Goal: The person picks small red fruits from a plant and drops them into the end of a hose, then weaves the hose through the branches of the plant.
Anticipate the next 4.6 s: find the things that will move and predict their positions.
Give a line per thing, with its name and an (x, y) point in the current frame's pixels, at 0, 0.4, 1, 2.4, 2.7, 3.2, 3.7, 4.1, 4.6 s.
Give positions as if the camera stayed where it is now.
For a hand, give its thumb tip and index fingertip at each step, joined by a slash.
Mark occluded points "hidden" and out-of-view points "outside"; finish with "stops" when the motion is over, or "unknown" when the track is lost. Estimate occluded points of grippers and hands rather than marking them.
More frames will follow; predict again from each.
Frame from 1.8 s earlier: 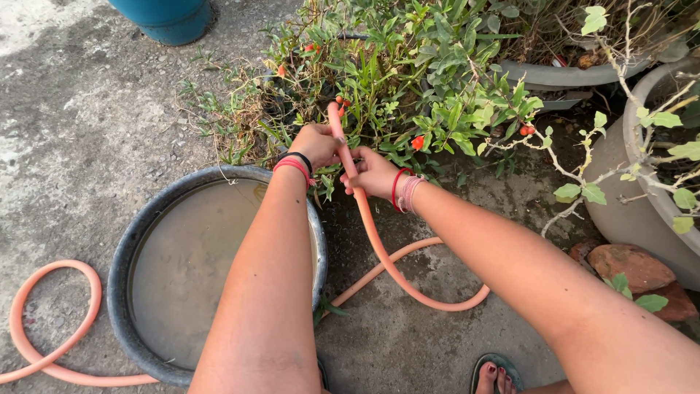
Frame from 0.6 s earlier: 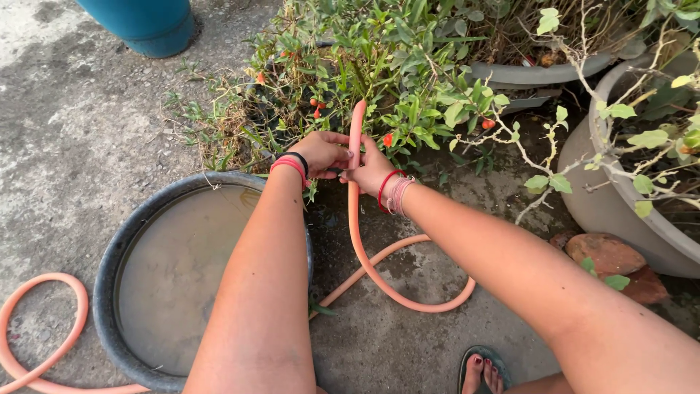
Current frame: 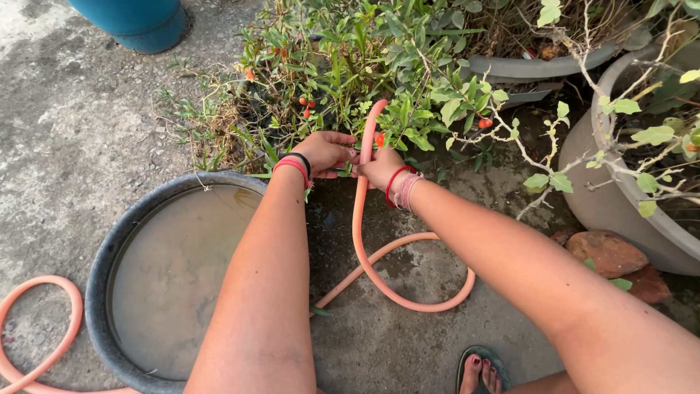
left hand: (355, 154)/(357, 144) (358, 157)/(358, 144) (357, 155)/(361, 144) (359, 147)/(360, 145) (361, 147)/(360, 153) (360, 150)/(355, 158) stops
right hand: (355, 168)/(352, 164) (355, 169)/(354, 164) (357, 169)/(363, 125) (357, 168)/(352, 126) (351, 157)/(347, 138) (349, 162)/(351, 128) (347, 165)/(346, 133) (346, 162)/(344, 131) (337, 162)/(332, 134)

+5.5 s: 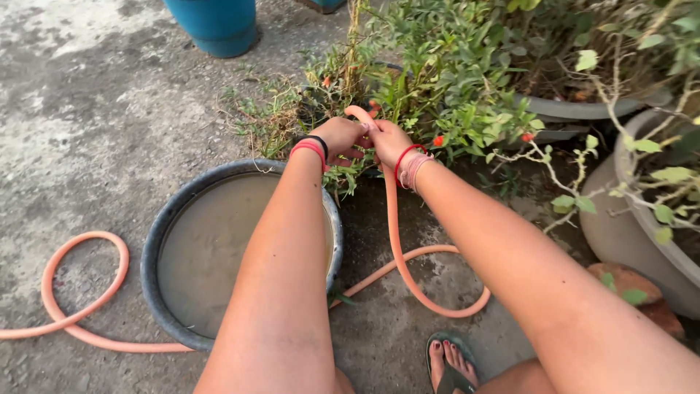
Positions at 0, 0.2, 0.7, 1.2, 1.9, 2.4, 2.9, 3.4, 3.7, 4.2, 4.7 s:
orange garden hose: (392, 195) (388, 196) (408, 202) (408, 202) (385, 203) (379, 200) (380, 195) (387, 193) stops
left hand: (366, 128)/(371, 139) (367, 138)/(373, 142) (364, 143)/(367, 138) (366, 146)/(369, 139) (379, 159)/(379, 149) (379, 165)/(379, 151) (380, 164)/(380, 150) (383, 154)/(381, 138) stops
right hand: (369, 126)/(362, 133) (372, 129)/(366, 134) (392, 133)/(390, 136) (388, 137)/(386, 140) (382, 142)/(376, 144) (378, 149)/(377, 141) (381, 143)/(389, 125) (384, 134)/(389, 109) (385, 133)/(391, 110) (386, 133)/(393, 110) (391, 131)/(393, 109)

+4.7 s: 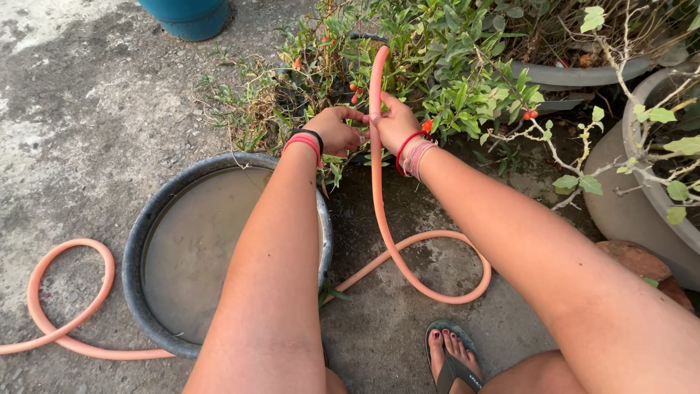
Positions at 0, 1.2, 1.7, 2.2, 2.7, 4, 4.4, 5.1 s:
right hand: (372, 114)/(373, 91) (376, 107)/(380, 83) (379, 109)/(379, 90) (381, 109)/(382, 91) (381, 111)/(382, 94) (373, 116)/(374, 92) (369, 126)/(375, 108) (375, 120)/(384, 97)

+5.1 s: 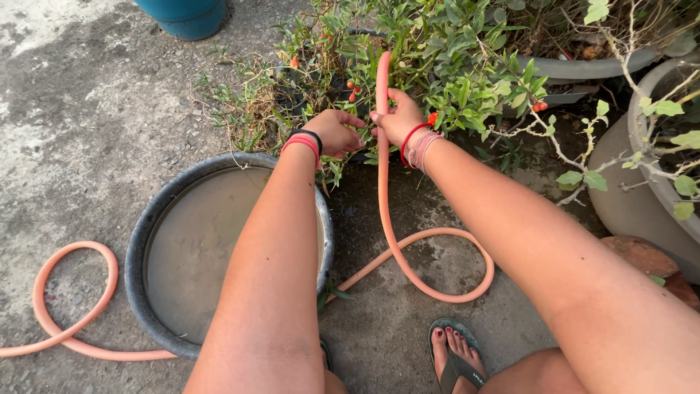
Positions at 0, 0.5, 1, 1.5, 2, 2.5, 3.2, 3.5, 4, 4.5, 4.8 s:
right hand: (373, 115)/(382, 92) (374, 117)/(384, 92) (378, 116)/(384, 87) (374, 117)/(380, 92) (377, 118)/(380, 89) (371, 121)/(374, 93) (379, 120)/(377, 103) (375, 122)/(380, 95) (373, 120)/(380, 91) (377, 122)/(381, 97) (380, 123)/(378, 110)

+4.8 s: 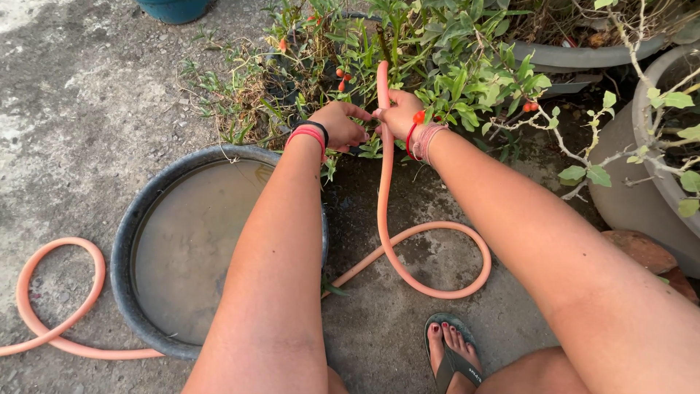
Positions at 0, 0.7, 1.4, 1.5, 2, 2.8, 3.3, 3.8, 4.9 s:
orange garden hose: (386, 173) (386, 170) (387, 171) (386, 170) (386, 171) (385, 171) (393, 173) (476, 168) (488, 165)
left hand: (367, 138)/(369, 123) (366, 138)/(368, 121) (365, 139)/(368, 122) (365, 138)/(369, 121) (374, 137)/(376, 123) (374, 138)/(376, 124) (386, 121)/(389, 118) (505, 147)/(491, 114) (516, 115)/(515, 81)
right hand: (378, 112)/(376, 99) (379, 107)/(382, 83) (379, 109)/(382, 85) (379, 108)/(382, 84) (376, 108)/(380, 82) (378, 108)/(378, 85) (384, 95)/(381, 93) (519, 50)/(512, 38) (528, 75)/(561, 33)

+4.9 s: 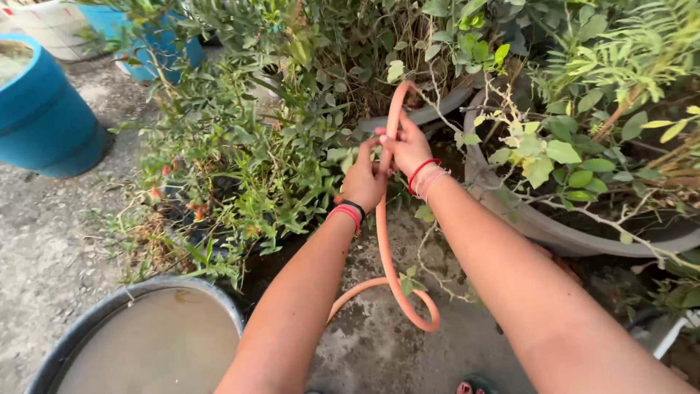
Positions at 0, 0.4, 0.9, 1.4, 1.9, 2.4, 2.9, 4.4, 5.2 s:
orange garden hose: (381, 210) (394, 208) (407, 235) (409, 236) (400, 238) (400, 238) (405, 237) stops
left hand: (385, 167)/(376, 143) (380, 167)/(372, 157) (369, 153)/(364, 149) (379, 157)/(374, 148) (370, 166)/(365, 156) (373, 164)/(367, 156) (374, 167)/(377, 163) stops
right hand: (382, 138)/(394, 104) (370, 153)/(369, 158) (374, 161)/(380, 156) (377, 167)/(377, 157) (369, 175)/(369, 154) (372, 172)/(370, 156) stops

